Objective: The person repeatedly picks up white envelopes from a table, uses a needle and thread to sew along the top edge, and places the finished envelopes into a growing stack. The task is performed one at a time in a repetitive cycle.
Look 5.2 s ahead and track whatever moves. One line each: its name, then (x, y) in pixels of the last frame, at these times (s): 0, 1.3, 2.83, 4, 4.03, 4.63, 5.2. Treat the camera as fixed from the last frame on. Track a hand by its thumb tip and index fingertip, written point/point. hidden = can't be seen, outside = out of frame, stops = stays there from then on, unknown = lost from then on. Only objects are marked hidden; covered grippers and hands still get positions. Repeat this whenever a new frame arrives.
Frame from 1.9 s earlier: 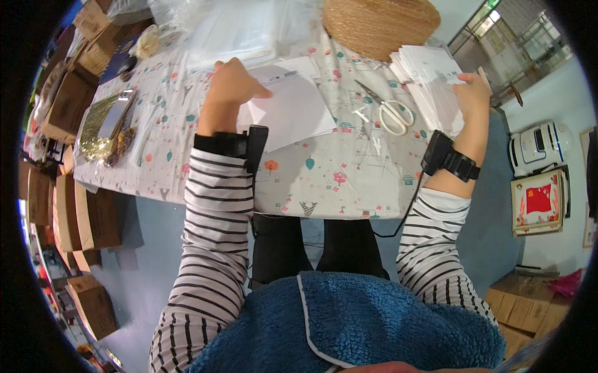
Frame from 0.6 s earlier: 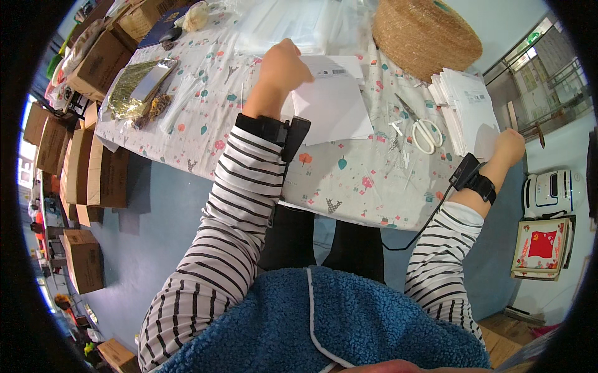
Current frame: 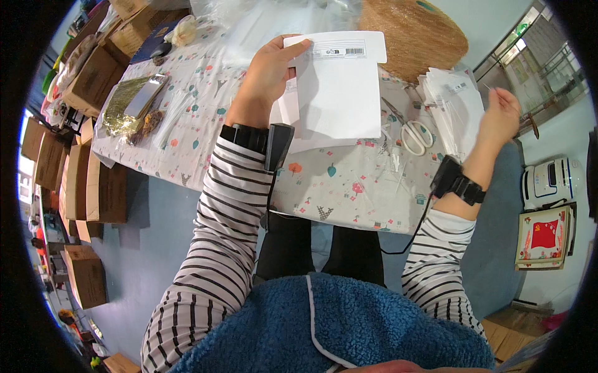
thin needle: (490, 89) (391, 79) (406, 80) (410, 80) (410, 79) (401, 80) (402, 75)
white envelope card with barcode: (338, 86) (359, 118) (355, 103) (355, 101) stops
left hand: (305, 40)/(308, 41) (354, 69)/(353, 68) (336, 55)/(344, 50) (353, 72)/(363, 70) (352, 72)/(362, 70) (355, 79)/(365, 72) (354, 76)/(360, 70)
right hand: (491, 90)/(495, 89) (386, 76)/(392, 79) (393, 79)/(394, 79) (392, 76)/(403, 84) (392, 76)/(403, 84) (388, 77)/(395, 84) (394, 73)/(390, 74)

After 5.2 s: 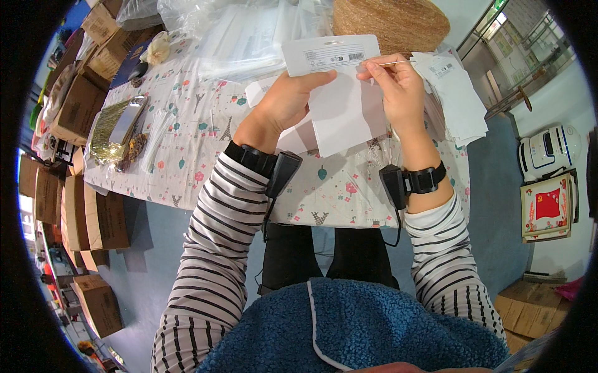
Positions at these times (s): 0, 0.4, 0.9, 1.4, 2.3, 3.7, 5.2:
white envelope card with barcode: (342, 95) (339, 92) (336, 90) (338, 90) (338, 90) (339, 88) (336, 79)
left hand: (332, 72)/(339, 63) (329, 70)/(336, 60) (327, 67)/(334, 58) (328, 67)/(335, 59) (328, 67)/(334, 59) (328, 66)/(335, 57) (321, 60)/(302, 42)

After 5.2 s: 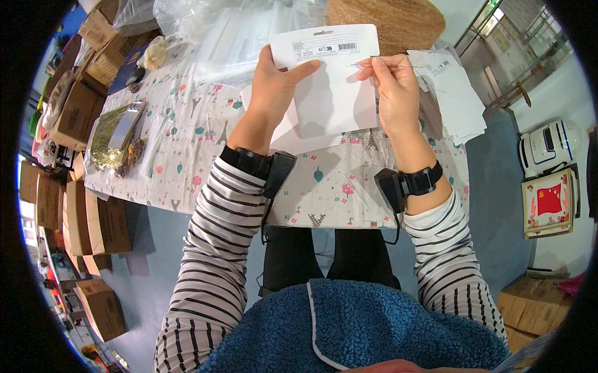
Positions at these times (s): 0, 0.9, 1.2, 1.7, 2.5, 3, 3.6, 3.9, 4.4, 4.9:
thin needle: (383, 65) (379, 68) (372, 69) (379, 63) (380, 65) (380, 66) (384, 67) (384, 66) (387, 65) (382, 59)
left hand: (314, 62)/(296, 44) (304, 63)/(268, 28) (309, 54)/(294, 31) (306, 56)/(312, 50) (308, 68)/(318, 58) (307, 65)/(323, 64) (307, 64)/(322, 62) (307, 65)/(321, 62) (307, 63)/(321, 60) (328, 77)/(326, 62)

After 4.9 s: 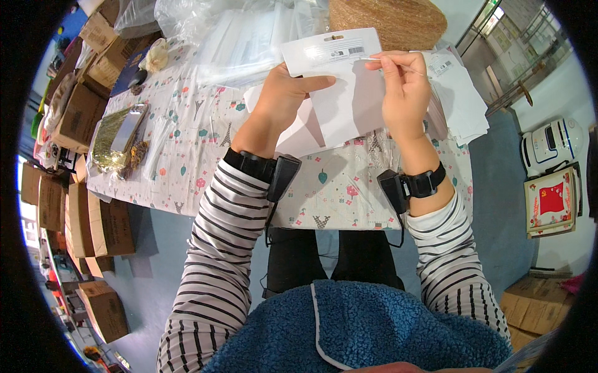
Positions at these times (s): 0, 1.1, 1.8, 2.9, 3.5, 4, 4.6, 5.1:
thin needle: (385, 61) (360, 78) (366, 76) (364, 75) (371, 75) (369, 75) (370, 76) (378, 67)
white envelope card with barcode: (344, 88) (349, 101) (350, 89) (349, 87) (351, 88) (351, 88) (349, 88) (339, 72)
left hand: (332, 78)/(329, 63) (346, 90)/(339, 68) (323, 64)/(329, 60) (326, 62)/(331, 60) (328, 64)/(332, 59) (330, 64)/(333, 59) (329, 65)/(333, 57) (310, 57)/(311, 50)
right hand: (384, 60)/(385, 62) (354, 75)/(354, 74) (359, 72)/(360, 74) (357, 73)/(358, 72) (358, 71)/(360, 71) (360, 69)/(361, 71) (356, 71)/(358, 72) (373, 63)/(375, 68)

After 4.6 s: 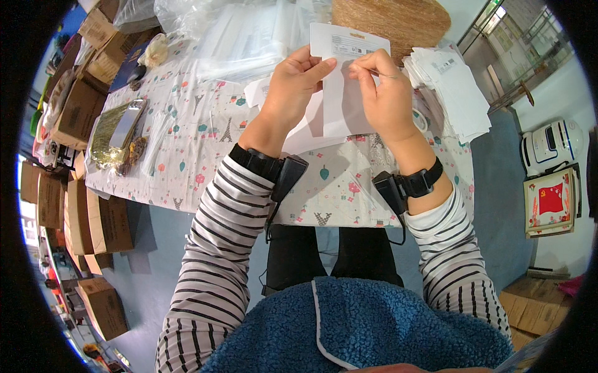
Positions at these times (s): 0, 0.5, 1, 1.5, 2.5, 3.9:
thin needle: (374, 72) (382, 63) (384, 62) (386, 63) hidden (442, 54)
white envelope card with barcode: (351, 84) (341, 67) (340, 65) (339, 63) (415, 33) (468, 92)
white envelope card with barcode: (310, 121) (310, 121) (310, 121) (310, 121) (310, 121) (314, 31)
left hand: (332, 60)/(336, 52) (313, 51)/(314, 44) (310, 52)/(310, 43) (308, 52)/(307, 38) (306, 66)/(289, 55) (269, 29)/(261, 28)
right hand: (359, 67)/(361, 68) (376, 59)/(378, 64) (378, 58)/(379, 62) (378, 58)/(380, 61) (470, 53)/(467, 53) (432, 46)/(433, 48)

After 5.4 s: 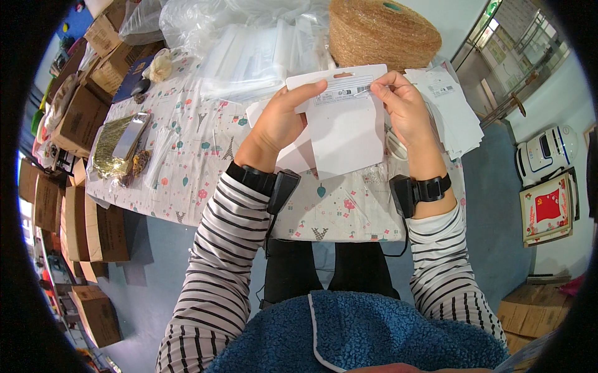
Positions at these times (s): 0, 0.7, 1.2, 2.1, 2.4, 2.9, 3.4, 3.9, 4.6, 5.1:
thin needle: (383, 86) (382, 87) (378, 88) (384, 79) (374, 84) (442, 92) (478, 101) (459, 93) (408, 78) (392, 84)
white envelope card with barcode: (344, 121) (341, 122) (338, 122) (344, 88) (327, 64) (469, 81) (446, 110) stops
white envelope card with barcode: (295, 147) (295, 147) (295, 147) (295, 147) (295, 147) (295, 147) (295, 147) (295, 147) (338, 110) (344, 119)
left hand: (321, 81)/(340, 78) (324, 95)/(342, 78) (317, 98)/(335, 78) (334, 89)/(336, 83) (313, 68)/(319, 64) (292, 122)/(266, 99) (287, 122)/(258, 99) (281, 119)/(255, 95) (303, 68)/(299, 69) (312, 73)/(309, 77)
right hand: (375, 86)/(376, 85) (376, 86)/(375, 83) (372, 88)/(372, 87) (386, 77)/(385, 78) (380, 80)/(380, 81) (504, 95)/(504, 97) (484, 99)/(485, 104) (458, 82)/(461, 86) (395, 73)/(394, 75) (377, 80)/(378, 83)

